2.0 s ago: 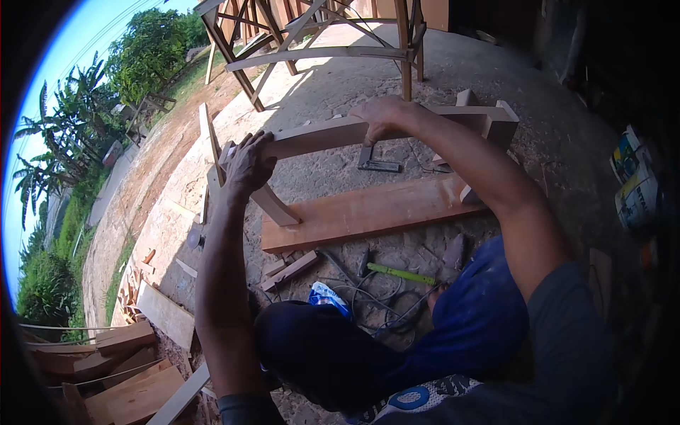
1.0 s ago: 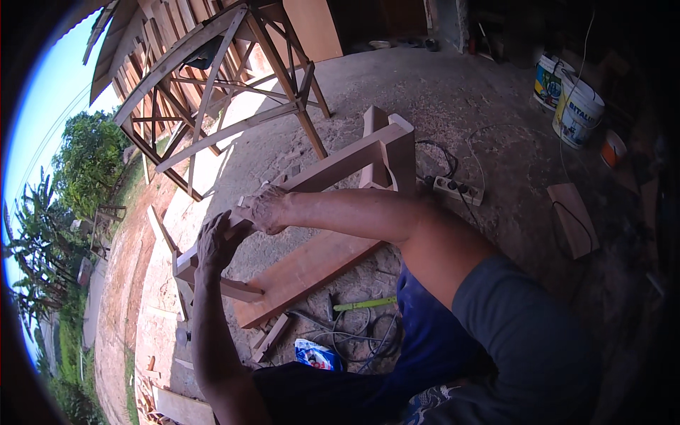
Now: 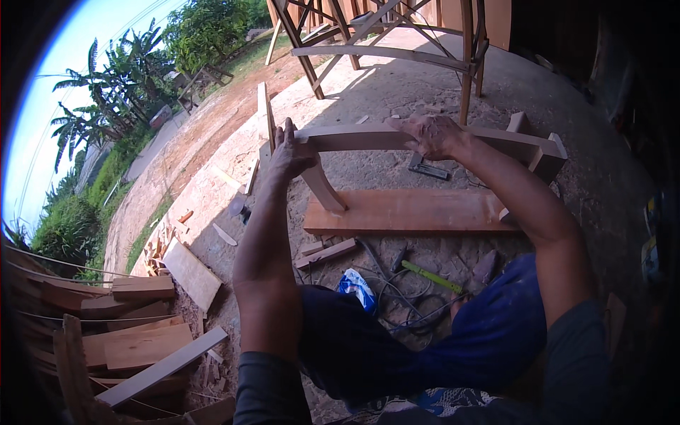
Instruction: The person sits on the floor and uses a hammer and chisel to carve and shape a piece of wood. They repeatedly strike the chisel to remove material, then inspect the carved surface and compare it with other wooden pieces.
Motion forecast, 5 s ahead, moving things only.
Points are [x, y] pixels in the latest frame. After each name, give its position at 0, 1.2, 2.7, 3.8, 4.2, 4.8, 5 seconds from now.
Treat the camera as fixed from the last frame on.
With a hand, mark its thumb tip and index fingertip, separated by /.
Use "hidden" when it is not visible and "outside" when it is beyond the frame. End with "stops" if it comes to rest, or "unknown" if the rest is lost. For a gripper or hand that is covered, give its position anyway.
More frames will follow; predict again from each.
wooden rail frame with two curved legs: [409, 137] hidden [597, 351] hidden hidden hidden [598, 359]
left hand: [312, 160]/[290, 120] [306, 102]/[291, 89] [321, 156]/[324, 131] [207, 368]/[205, 367] [303, 416]/[278, 415] [300, 401]/[276, 399] [294, 368]/[269, 360]
right hand: [409, 145]/[392, 123] [623, 150]/[629, 137] [587, 343]/[598, 343] [421, 149]/[402, 142] [386, 140]/[373, 136] [407, 159]/[398, 155] [410, 160]/[400, 159]

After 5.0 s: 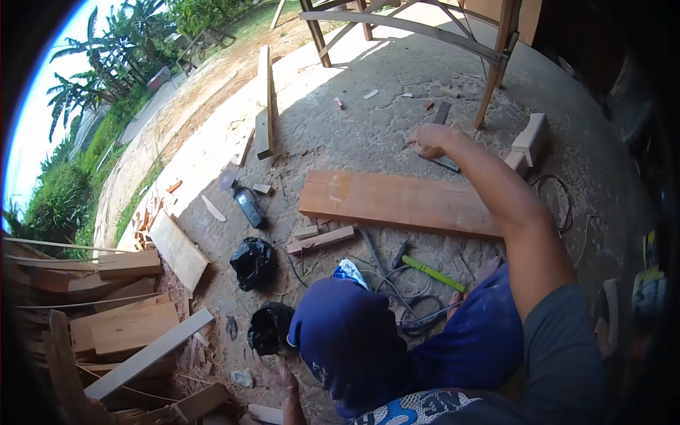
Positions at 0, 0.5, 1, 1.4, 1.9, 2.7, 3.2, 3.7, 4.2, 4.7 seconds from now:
pale L-shaped wooden leg piece: [532, 137] [532, 137] [532, 137] [533, 138] [560, 166] [495, 212] [455, 207] [465, 194] [466, 174] [476, 211]
left hand: [279, 360]/[254, 350] [287, 245]/[269, 218] [277, 269]/[266, 253] [263, 246]/[258, 225] [428, 160]/[450, 131] [455, 192]/[481, 186] [430, 198]/[431, 184] [445, 211]/[454, 202] [453, 186]/[463, 190] [459, 211]/[456, 196]
right hand: [423, 149]/[411, 146] [467, 136]/[461, 128] [525, 155]/[528, 168] [519, 146]/[521, 152] [542, 213]/[527, 192] [495, 249]/[474, 245] [510, 242]/[489, 234] [510, 237]/[497, 227] [495, 232]/[480, 221] [542, 224]/[521, 210]

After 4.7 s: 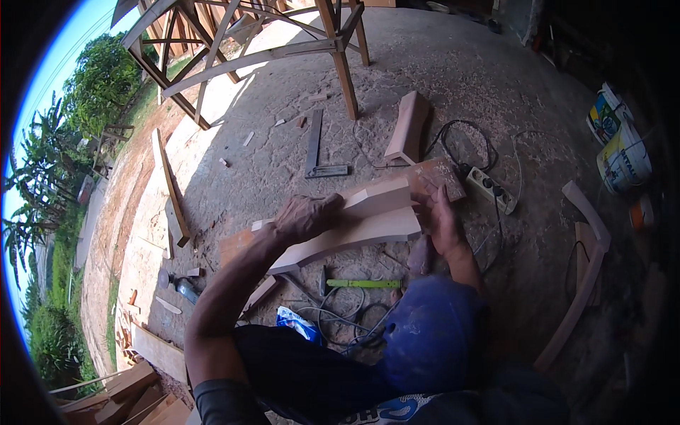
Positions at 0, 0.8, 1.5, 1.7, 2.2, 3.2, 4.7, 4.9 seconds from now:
pale L-shaped wooden leg piece: [342, 224] [361, 196] [337, 218] [308, 228] [254, 244] [245, 243] stops
pinkish L-shaped wooden leg piece: [407, 127] [407, 127] [407, 127] [407, 127] [407, 127] [408, 125] [355, 195] [336, 192]
left hand: [344, 222]/[337, 208] [306, 205]/[308, 187] [300, 224]/[311, 193] [284, 245]/[279, 240] [259, 266]/[247, 261] [242, 266]/[233, 257] [329, 244]/[333, 237] [338, 240]/[347, 231]
right hand: [442, 186]/[417, 182] [391, 220]/[398, 213] [375, 217]/[372, 198] [344, 191]/[329, 171] [384, 198]/[376, 177] [405, 165]/[401, 138] [422, 154]/[395, 152] [347, 241]/[353, 203]

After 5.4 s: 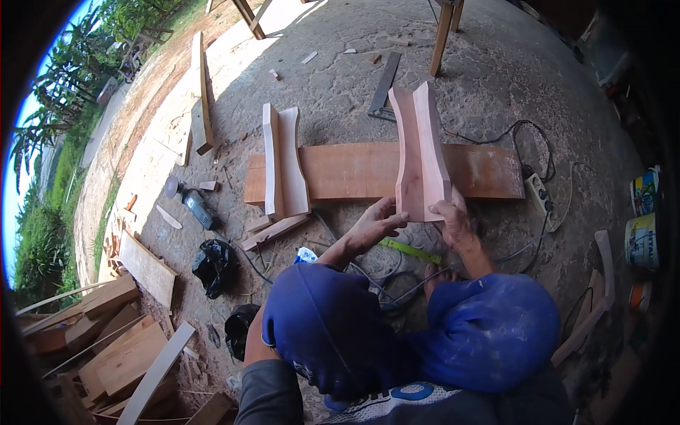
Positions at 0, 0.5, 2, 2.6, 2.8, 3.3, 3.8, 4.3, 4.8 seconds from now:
pale L-shaped wooden leg piece: [284, 161] [284, 161] [303, 145] [286, 161] [287, 161] [282, 162] [283, 160] [285, 159] [324, 144]
pinkish L-shaped wooden leg piece: [420, 154] [424, 157] [425, 166] [464, 167] [483, 156] [471, 147] [443, 140] stops
left hand: [408, 215]/[408, 204] [396, 221]/[395, 212] [324, 194]/[319, 171] [289, 210]/[275, 203] [289, 210]/[275, 203] [290, 209]/[275, 202] [286, 210]/[272, 202] [292, 207]/[280, 201] [318, 198]/[303, 178]
right hand: [436, 206]/[430, 179] [444, 208]/[439, 182] [451, 212]/[446, 187] [494, 206]/[469, 191] [504, 205]/[479, 190] [498, 200]/[475, 181] [449, 171]/[458, 152] [459, 179]/[462, 152] [463, 178]/[464, 152]

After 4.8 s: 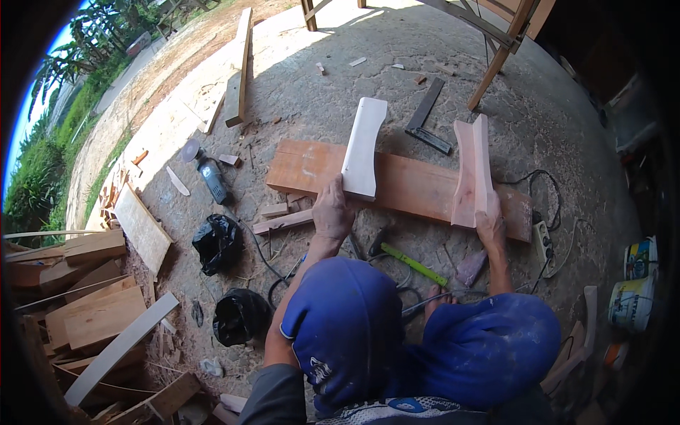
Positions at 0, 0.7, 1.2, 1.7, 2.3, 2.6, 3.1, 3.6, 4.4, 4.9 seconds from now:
pale L-shaped wooden leg piece: [363, 147] [368, 146] [360, 144] [335, 150] [342, 147] [342, 151] [345, 147] [340, 148] [339, 147] [335, 148]
pinkish L-shaped wooden leg piece: [472, 171] [477, 171] [466, 167] [460, 174] [471, 173] [474, 177] [476, 176] [473, 172] [466, 181] [534, 187]
left hand: [346, 197]/[337, 175] [349, 199]/[344, 177] [332, 194]/[326, 174] [327, 175]/[325, 158] [360, 169]/[360, 155] [361, 171]/[360, 158] [321, 188]/[320, 176] [313, 198]/[312, 187] [315, 200]/[315, 191] [313, 203]/[313, 195]
right hand: [483, 212]/[489, 188] [484, 212]/[492, 190] [470, 211]/[483, 191] [450, 208]/[465, 203] [452, 207]/[465, 195] [456, 211]/[467, 197] [483, 207]/[489, 191] [454, 210]/[479, 196] [469, 189]/[468, 175] [547, 192]/[540, 181]

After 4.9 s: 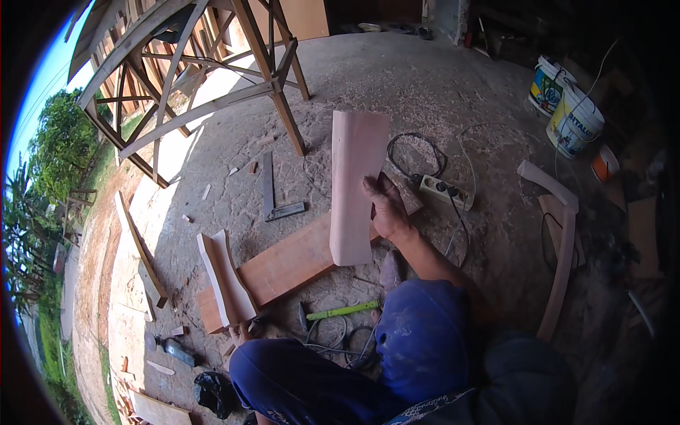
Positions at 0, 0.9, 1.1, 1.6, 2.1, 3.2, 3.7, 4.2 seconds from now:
pale L-shaped wooden leg piece: [225, 278] [219, 278] [219, 278] [219, 278] [219, 278] [235, 274] [312, 243] [295, 257]
pinkish L-shaped wooden leg piece: [356, 186] [342, 208] [347, 204] [327, 210] [278, 280] [201, 317] [225, 303] [232, 297]
left hand: [246, 324]/[243, 318] [265, 308]/[267, 305] [273, 312]/[274, 309] [258, 307]/[266, 303] [232, 285]/[267, 273] [215, 339]/[205, 322] [234, 324]/[227, 310] [242, 314]/[236, 301]
right hand: [367, 179]/[360, 173] [359, 195]/[345, 187] [363, 197]/[353, 187] [337, 222]/[331, 209] [304, 283]/[291, 281] [274, 289]/[277, 278] [366, 251]/[369, 241] [346, 277]/[348, 255]

